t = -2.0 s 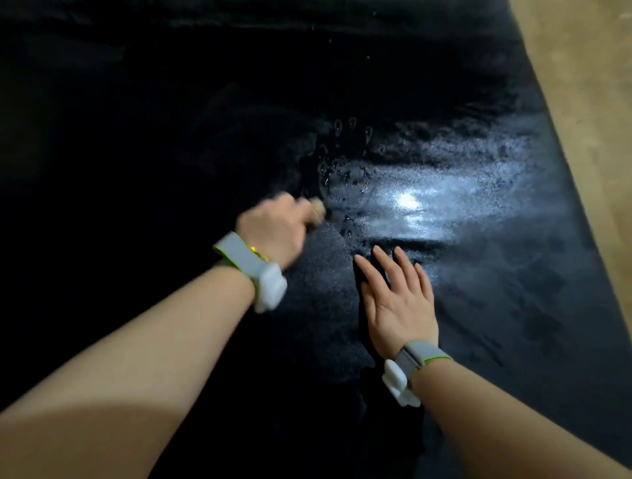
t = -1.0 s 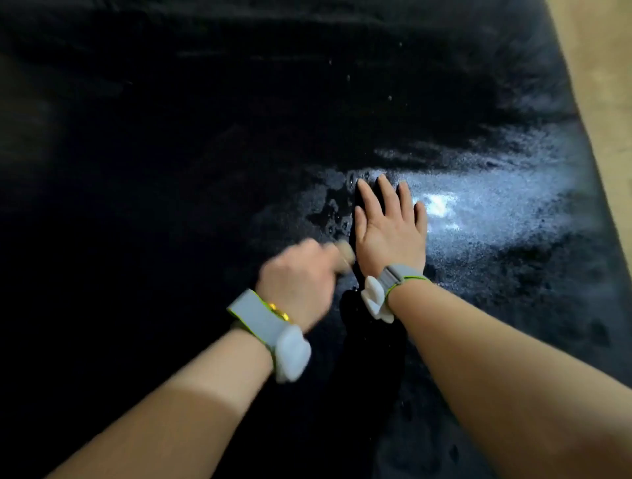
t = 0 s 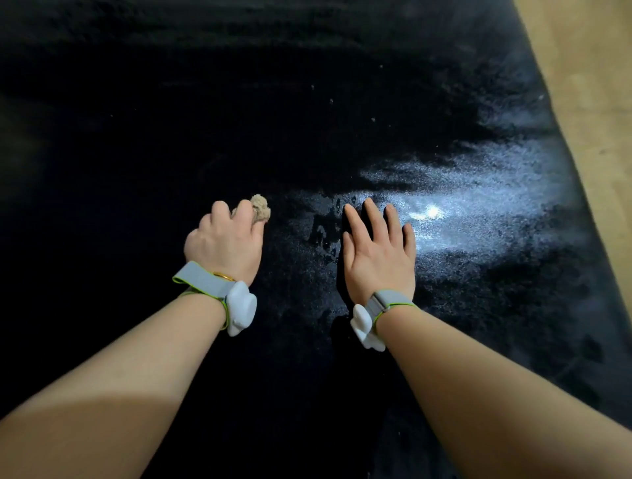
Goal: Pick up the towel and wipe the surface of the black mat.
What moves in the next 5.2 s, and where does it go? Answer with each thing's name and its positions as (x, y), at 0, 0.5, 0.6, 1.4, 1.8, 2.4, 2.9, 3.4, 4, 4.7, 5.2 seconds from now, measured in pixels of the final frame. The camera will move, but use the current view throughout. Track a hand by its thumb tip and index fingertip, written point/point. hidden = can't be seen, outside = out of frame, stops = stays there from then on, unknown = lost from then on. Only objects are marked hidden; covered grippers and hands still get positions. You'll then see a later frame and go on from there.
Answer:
small beige towel: (259, 208) (258, 208) (258, 207) (309, 237) (280, 199) (174, 150) (223, 151) (257, 147) (347, 159) (346, 162) (362, 146)
left hand: (258, 224)/(239, 223) (259, 219)/(240, 220) (255, 218)/(241, 222) (289, 234)/(292, 220) (261, 207)/(255, 199) (168, 156)/(152, 160) (210, 156)/(200, 161) (250, 141)/(246, 148) (340, 161)/(341, 164) (339, 166)/(339, 167) (355, 148)/(344, 151)
right hand: (349, 233)/(351, 204) (348, 233)/(349, 205) (347, 233)/(348, 205) (348, 234)/(352, 208) (350, 234)/(352, 207) (348, 235)/(351, 207) (349, 235)/(353, 207) (350, 234)/(354, 206) (349, 236)/(352, 208) (443, 178)/(453, 154) (442, 178)/(453, 156)

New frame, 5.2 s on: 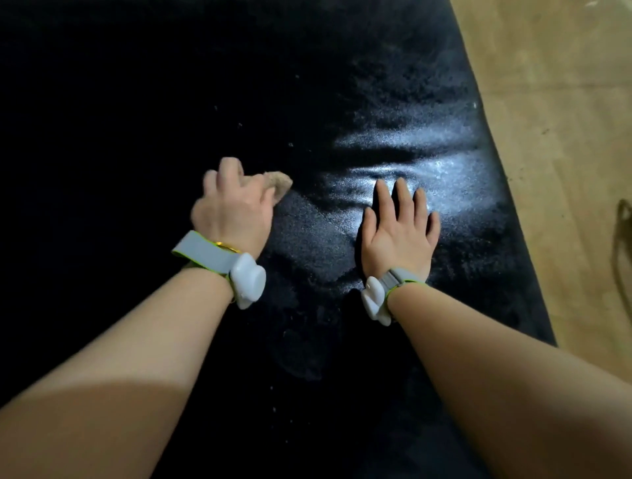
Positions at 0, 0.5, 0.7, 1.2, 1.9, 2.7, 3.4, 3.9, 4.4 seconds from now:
small beige towel: (278, 184) (341, 246) (248, 176) (264, 183) (312, 237) (307, 232) (328, 281) (310, 275) (246, 215)
left hand: (268, 188)/(259, 190) (325, 251)/(315, 251) (242, 187)/(224, 193) (250, 191)/(235, 187) (299, 237)/(289, 227) (295, 238)/(288, 231) (312, 289)/(312, 281) (298, 285)/(297, 273) (241, 229)/(239, 221)
right hand: (372, 210)/(383, 182) (373, 210)/(385, 180) (371, 209)/(384, 180) (370, 209)/(383, 179) (371, 210)/(383, 180) (360, 271)/(369, 238) (359, 270)/(370, 236) stops

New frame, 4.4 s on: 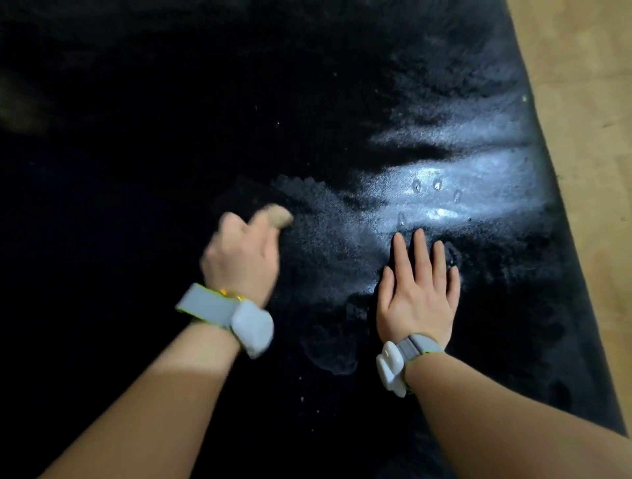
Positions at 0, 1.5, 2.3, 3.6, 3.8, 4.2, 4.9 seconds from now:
small beige towel: (278, 215) (321, 236) (316, 275) (307, 296) (201, 269) (334, 336) (333, 341)
left hand: (273, 228)/(271, 221) (315, 248)/(322, 236) (304, 276)/(310, 266) (296, 303)/(297, 288) (198, 280)/(191, 264) (329, 343)/(327, 323) (319, 347)/(322, 334)

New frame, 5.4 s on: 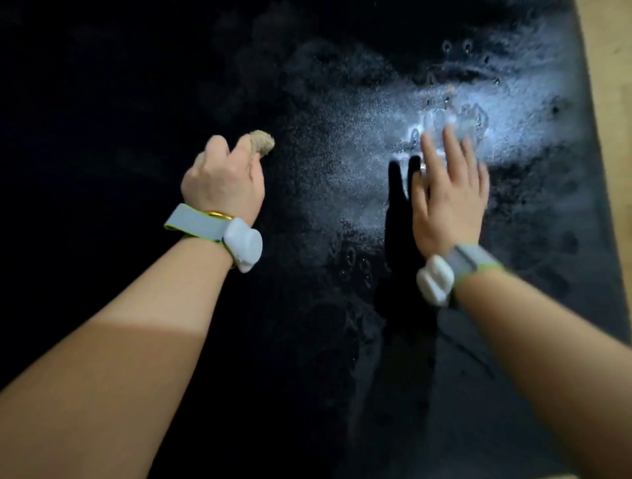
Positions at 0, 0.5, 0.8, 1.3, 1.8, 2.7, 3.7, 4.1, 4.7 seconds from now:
small beige towel: (260, 143) (400, 253) (228, 179) (318, 240) (387, 296) (270, 251) (322, 273) (423, 342) (404, 365)
left hand: (248, 158)/(241, 157) (383, 261)/(380, 254) (223, 190)/(214, 181) (301, 249)/(305, 242) (370, 306)/(368, 288) (264, 263)/(255, 256) (304, 277)/(307, 284) (410, 356)/(417, 353) (389, 375)/(393, 373)
right hand: (420, 174)/(429, 132) (412, 252)/(421, 215) (414, 249)/(421, 213) (416, 248)/(423, 212) (416, 247)/(422, 211) (416, 248)/(422, 212) (448, 307)/(454, 272) stops

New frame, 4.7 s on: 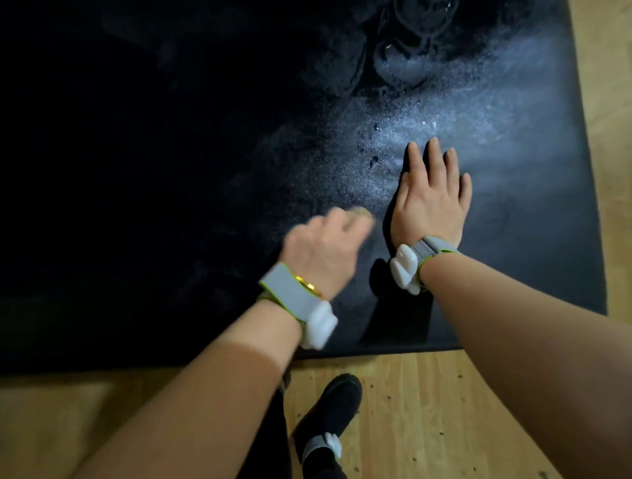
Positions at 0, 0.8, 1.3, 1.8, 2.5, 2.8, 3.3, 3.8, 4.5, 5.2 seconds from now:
small beige towel: (360, 216) (224, 200) (224, 231) (188, 237) (247, 288) (316, 300) (275, 281) (459, 296) (448, 242) (399, 195)
left hand: (347, 228)/(350, 223) (218, 209)/(205, 205) (211, 251)/(219, 244) (183, 247)/(179, 241) (251, 300)/(247, 297) (302, 311)/(301, 312) (267, 293)/(257, 293) (449, 313)/(450, 309) (429, 244)/(433, 242) (391, 203)/(378, 206)
right hand: (410, 175)/(417, 142) (409, 176)/(417, 141) (407, 175)/(422, 141) (387, 242)/(400, 205) (389, 237)/(399, 202) (391, 237)/(401, 203) (452, 239)/(456, 205) (460, 243)/(461, 207) (460, 245)/(461, 209) (468, 135)/(471, 104)

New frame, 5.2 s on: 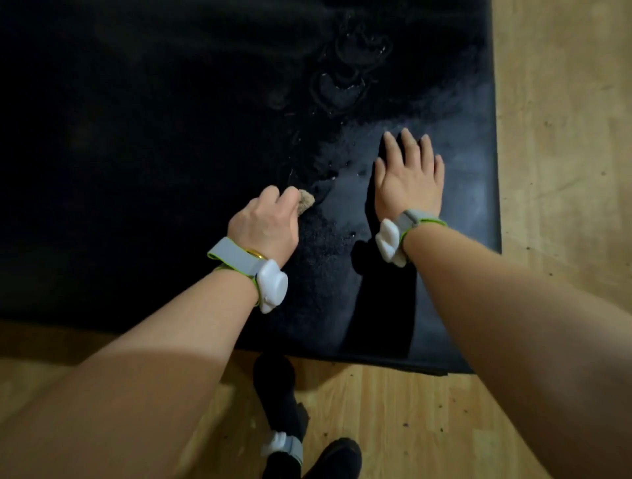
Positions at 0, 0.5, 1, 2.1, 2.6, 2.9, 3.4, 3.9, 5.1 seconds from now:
small beige towel: (303, 201) (350, 168) (320, 117) hidden (311, 60) (311, 53) (365, 55) (352, 35) outside
left hand: (292, 205)/(283, 208) (345, 173)/(344, 165) (313, 113)/(302, 109) (336, 105)/(331, 101) (300, 56)/(290, 60) (298, 50)/(290, 49) (349, 62)/(354, 45) (337, 33)/(332, 26) outside
right hand: (381, 159)/(390, 133) (384, 161)/(393, 134) (382, 159)/(390, 134) (352, 92)/(354, 66) (362, 61)/(362, 53) (387, 36)/(394, 19) (388, 38)/(394, 22) (388, 39)/(394, 22) (431, 5)/outside

